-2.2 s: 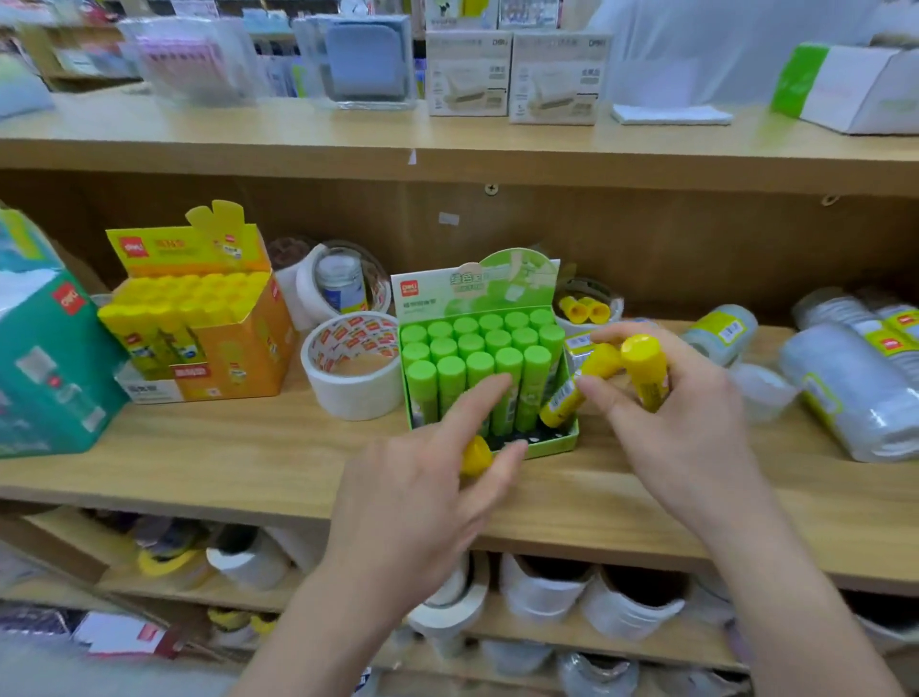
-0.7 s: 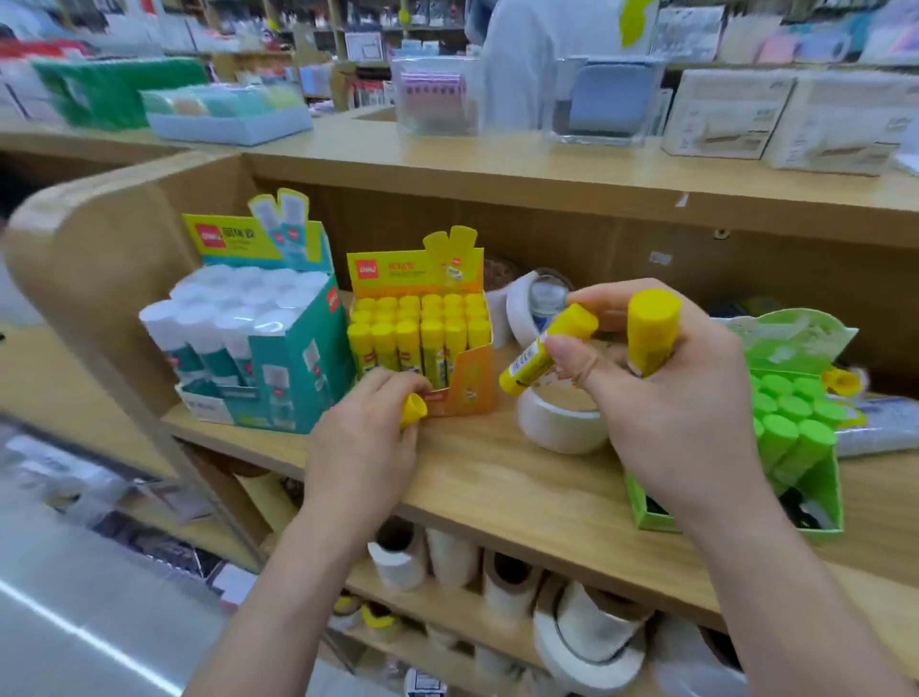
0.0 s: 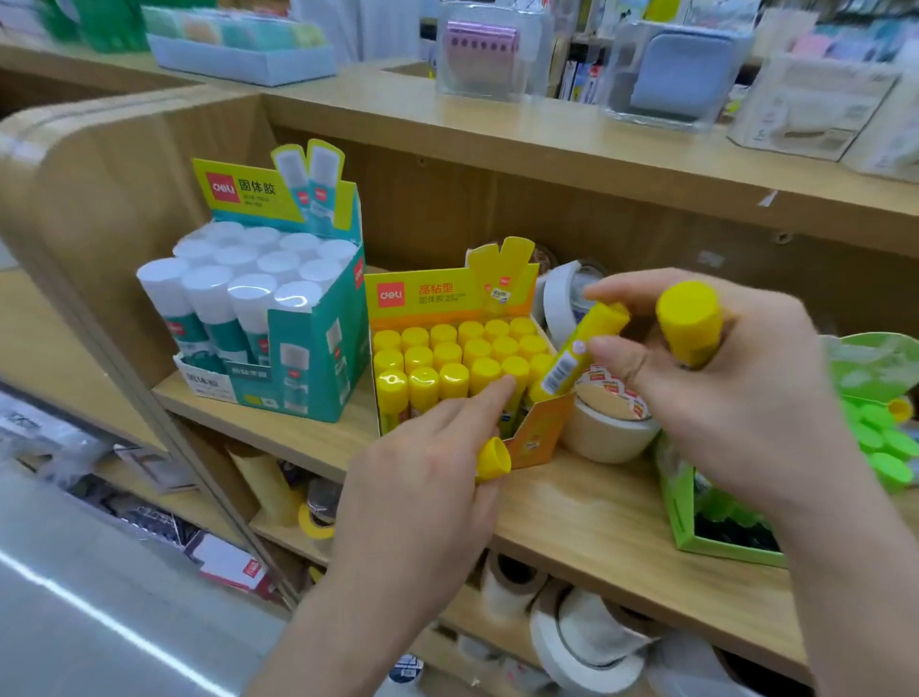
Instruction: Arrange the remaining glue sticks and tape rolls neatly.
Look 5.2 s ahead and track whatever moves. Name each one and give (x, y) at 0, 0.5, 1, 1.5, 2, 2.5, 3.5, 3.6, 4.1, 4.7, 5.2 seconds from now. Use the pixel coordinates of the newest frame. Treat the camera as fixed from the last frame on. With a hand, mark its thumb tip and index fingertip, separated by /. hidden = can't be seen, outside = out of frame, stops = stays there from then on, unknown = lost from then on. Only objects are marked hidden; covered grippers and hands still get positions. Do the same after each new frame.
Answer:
yellow glue stick: (579, 352) (546, 373) (542, 372) hidden hidden hidden hidden hidden hidden hidden hidden
yellow glue stick: (691, 323) (613, 375) (607, 422) (619, 405) (551, 381) (551, 382) (524, 378) (522, 376) hidden hidden hidden
yellow glue stick: (491, 460) (499, 465) (508, 457) (466, 447) (407, 417) (478, 394) (496, 447) (499, 440) (470, 435) (522, 390) (498, 411)
left hand: (494, 456)/(512, 370) (506, 457)/(521, 408) (517, 458)/(550, 359) (539, 423)/(538, 389) (496, 386)/(503, 344) (527, 390)/(519, 356) (506, 418)/(517, 377) (524, 414)/(522, 378) (459, 369)/(526, 362) (463, 431)/(454, 384) (487, 452)/(477, 367)
right hand: (587, 344)/(582, 298) (562, 383)/(535, 345) (584, 429)/(534, 386) (576, 416)/(558, 406) (584, 401)/(567, 358) (588, 403)/(546, 368) (583, 409)/(533, 394) (581, 410)/(534, 398) (494, 502)/(509, 441) (544, 367)/(549, 347) (509, 399)/(494, 386)

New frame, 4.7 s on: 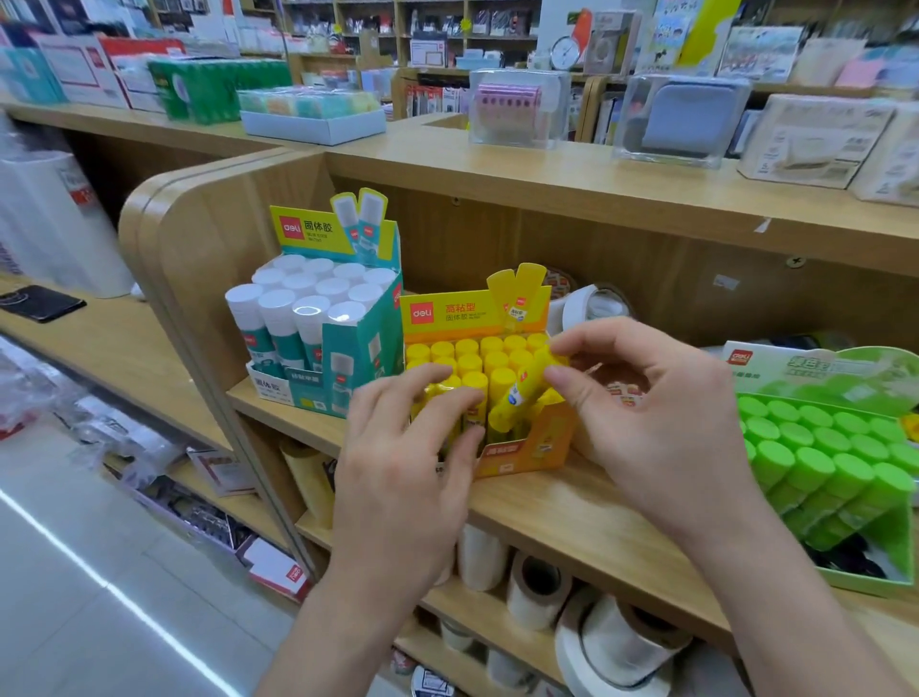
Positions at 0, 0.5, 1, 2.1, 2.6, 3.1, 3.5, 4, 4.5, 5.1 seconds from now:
yellow glue stick: (526, 388) (509, 409) hidden hidden hidden hidden hidden hidden hidden hidden
yellow glue stick: hidden hidden hidden hidden hidden (889, 419) (889, 419) (874, 411) outside outside
green glue stick display box: (818, 460) (818, 460) (818, 460) (818, 460) (818, 460) (825, 457) outside stops
left hand: (478, 425)/(471, 385) (500, 448)/(494, 372) (505, 439)/(504, 372) (505, 438)/(522, 341) (796, 576)/(807, 419) (810, 571)/(796, 425) outside outside/(904, 519) outside outside
right hand: (546, 368)/(548, 351) (517, 398)/(507, 388) (550, 412)/(521, 386) (681, 412)/(651, 364) (866, 433)/outside outside (864, 410)/(838, 389) (885, 417)/(855, 397) outside outside

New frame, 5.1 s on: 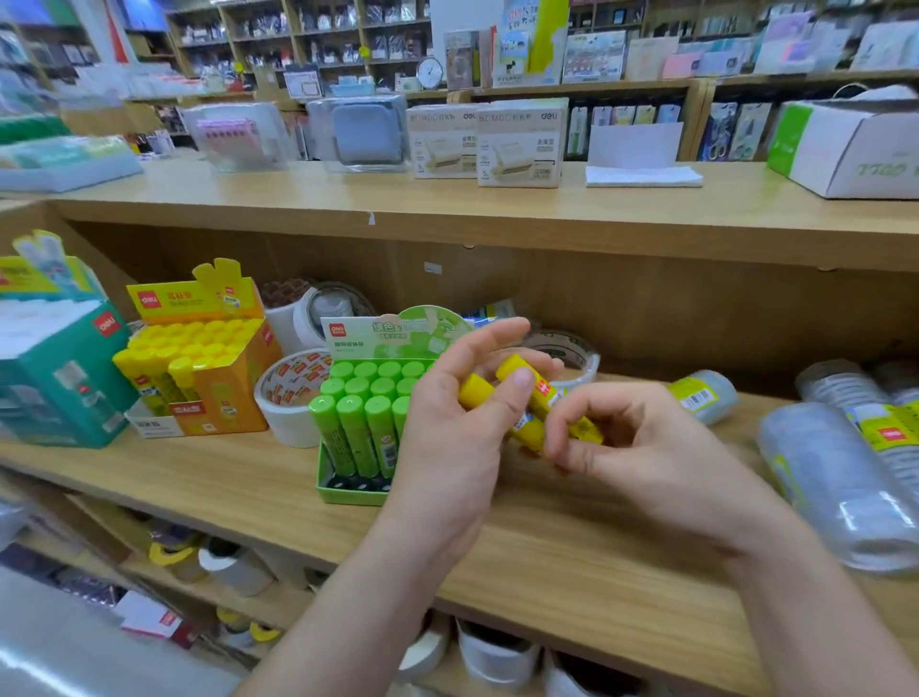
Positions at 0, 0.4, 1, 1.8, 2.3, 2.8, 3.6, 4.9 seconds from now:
yellow glue stick: (503, 411) (484, 443) hidden hidden hidden hidden (511, 421) (259, 455)
yellow glue stick: (550, 401) hidden hidden hidden (483, 526) (501, 520) (529, 511) (263, 540)
yellow glue stick: hidden hidden (503, 339) (501, 346) (500, 350) (600, 391) hidden (453, 431)
green glue stick: hidden hidden hidden hidden (463, 327) (507, 385) (540, 387) (416, 437)
wrapped stack of clear tape rolls: (491, 315) (493, 330) (597, 335) (669, 345) stops
left hand: (539, 372)/(531, 326) (506, 424)/(531, 379) (548, 439)/(573, 390) (491, 442)/(492, 456) (500, 420)/(511, 411) (507, 446)/(521, 366) (539, 401)/(545, 392) (320, 442)/(313, 431)
right hand: (542, 452)/(546, 457) (505, 351)/(473, 291) (621, 351)/(640, 324) (468, 367)/(420, 365) (472, 322)/(478, 305) (575, 359)/(549, 349) (625, 361)/(578, 350) (424, 436)/(418, 402)

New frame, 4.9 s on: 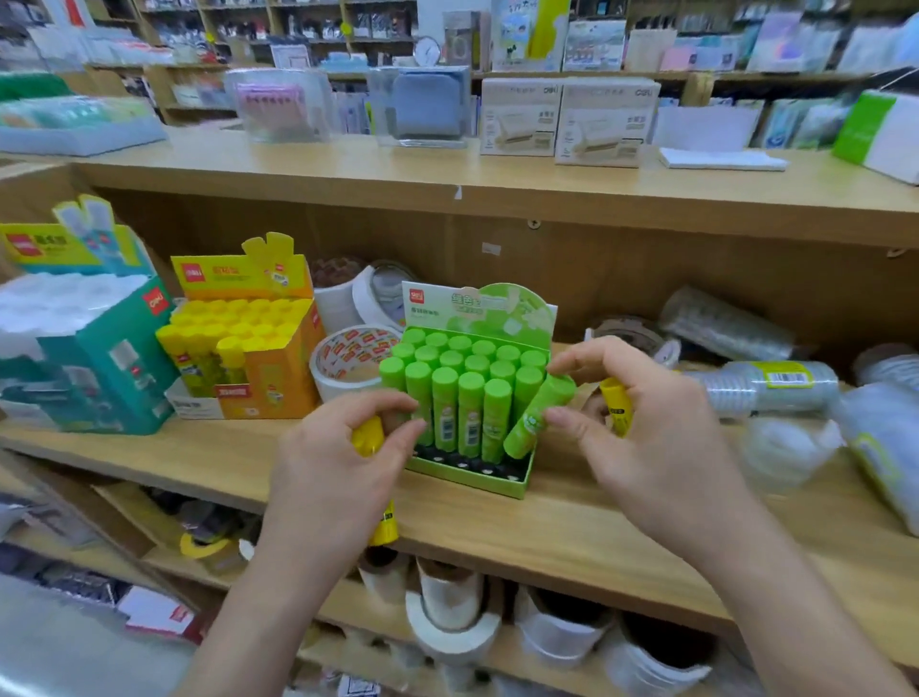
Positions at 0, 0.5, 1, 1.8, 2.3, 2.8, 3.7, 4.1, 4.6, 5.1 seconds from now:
yellow glue stick: (366, 435) (339, 418) (355, 417) (253, 473) (111, 457) (104, 450) (93, 440) (104, 443) (116, 452) (16, 427)
yellow glue stick: (383, 523) (341, 501) (348, 502) (277, 537) (145, 504) (119, 512) (77, 529) (85, 527) (88, 544) (64, 466)
yellow glue stick: (617, 405) (569, 418) (566, 415) (340, 388) (203, 365) (224, 335) (165, 365) (187, 394) (201, 396) (148, 387)
green glue stick: (538, 415) (517, 427) (516, 425) hidden hidden hidden hidden hidden hidden hidden
left hand: (424, 422)/(424, 411) (388, 417)/(387, 348) (398, 419)/(401, 344) (357, 457)/(368, 440) (193, 420)/(216, 383) (171, 392)/(176, 337) (145, 415)/(148, 352) (150, 421)/(161, 356) (149, 429)/(175, 381) (76, 370)/(98, 355)
right hand: (542, 414)/(544, 379) (521, 428)/(515, 394) (515, 425)/(518, 397) (386, 289)/(350, 304) (204, 346)/(243, 318) (231, 333)/(216, 319) (178, 359)/(169, 321) (206, 378)/(193, 363) (218, 385)/(196, 371) (137, 380)/(156, 353)

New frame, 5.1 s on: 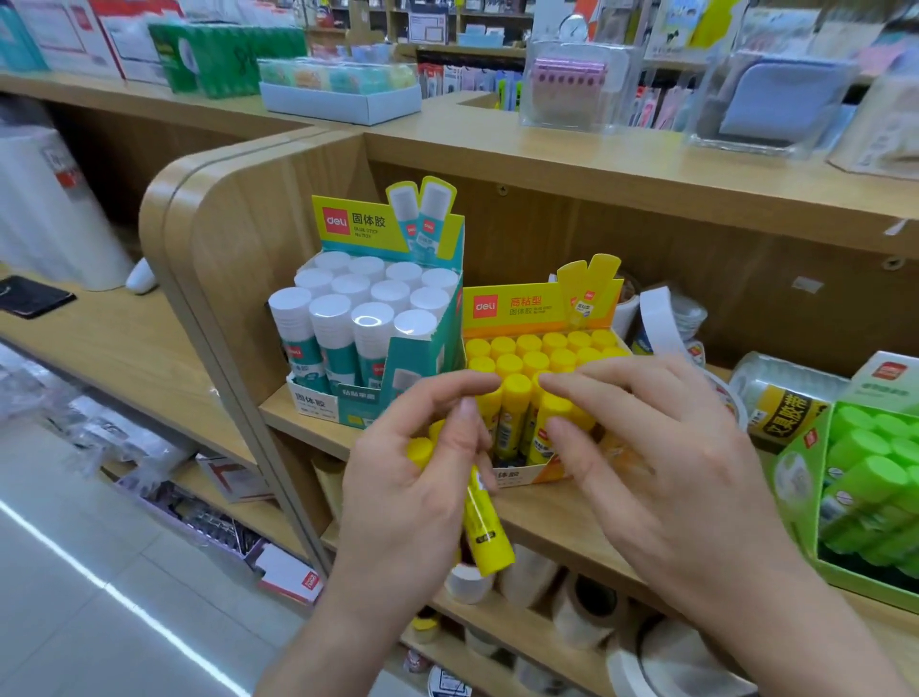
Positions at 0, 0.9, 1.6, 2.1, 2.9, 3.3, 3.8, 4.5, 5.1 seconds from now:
yellow glue stick: (419, 454) (404, 418) (453, 460) (430, 474) (454, 411) (487, 418) (492, 419) (483, 426) (483, 426)
yellow glue stick: (480, 514) (609, 480) (590, 401) (523, 426) (521, 424) (552, 430) stops
yellow-orange glue stick display box: (546, 374) (546, 374) (546, 374) (546, 374) (546, 374) (546, 374) (543, 382) (548, 384) (554, 396)
teal glue stick display box: (370, 316) (370, 316) (370, 316) (370, 316) (370, 316) (370, 316) (370, 316) (370, 316) (392, 310)
left hand: (478, 397)/(503, 382) (393, 336)/(394, 300) (483, 471)/(522, 428) (457, 460)/(480, 372) (488, 402)/(491, 363) (513, 430)/(501, 362) (519, 435)/(499, 375) (492, 457)/(463, 355) (416, 406)/(384, 298)
right hand: (552, 422)/(544, 384) (607, 514)/(588, 456) (578, 413)/(616, 331) (522, 415)/(520, 384) (549, 449)/(515, 380) (603, 429)/(588, 358) (597, 452)/(600, 364) (590, 471)/(602, 387) (580, 475)/(607, 410)

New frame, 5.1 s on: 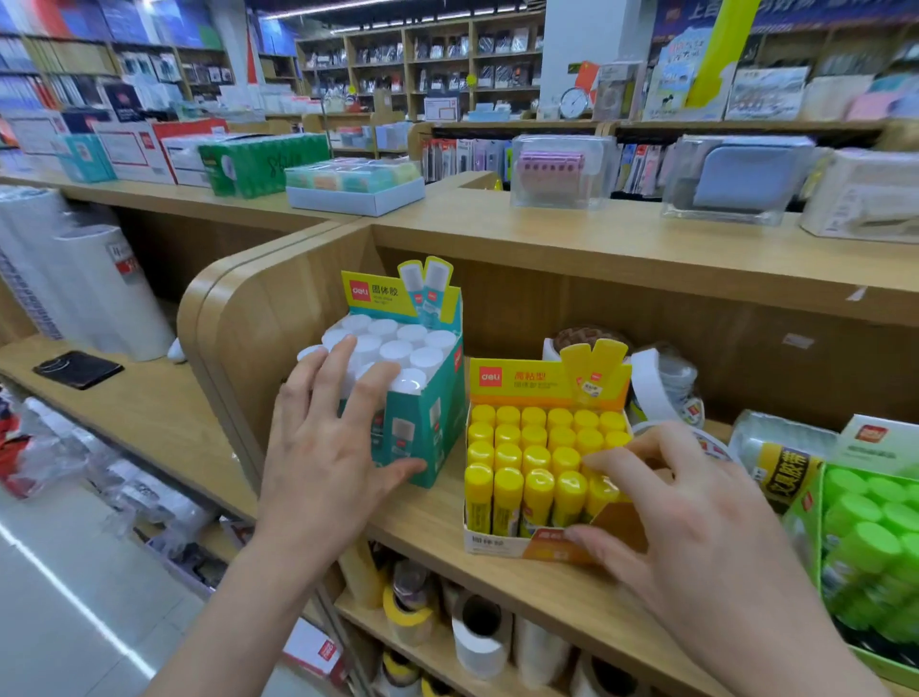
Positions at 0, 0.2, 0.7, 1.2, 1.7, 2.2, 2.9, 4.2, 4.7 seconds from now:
yellow-orange glue stick display box: (546, 460) (553, 462) (570, 465) (584, 472) (548, 497) (480, 485) (507, 470) (493, 442) (382, 422)
teal glue stick display box: (393, 381) (395, 371) (407, 363) (428, 353) stops
narrow white tape roll: hidden hidden (479, 353) (479, 353) (479, 353) (500, 330) (538, 288) (530, 440) (478, 410)
left hand: (418, 471)/(385, 372) (446, 449)/(406, 359) (426, 422)/(386, 356) (607, 539)/(588, 438) (561, 554)/(566, 478) (520, 588)/(476, 472) (554, 556)/(505, 457) (408, 384)/(395, 327) (359, 485)/(340, 398)
right hand: (570, 541)/(593, 475) (575, 539)/(602, 474) (570, 557)/(612, 496) (557, 363)/(539, 315) (530, 379)/(513, 394) (457, 397)/(423, 340) (552, 297)/(553, 307) (550, 510)/(512, 466) (426, 430)/(426, 432)

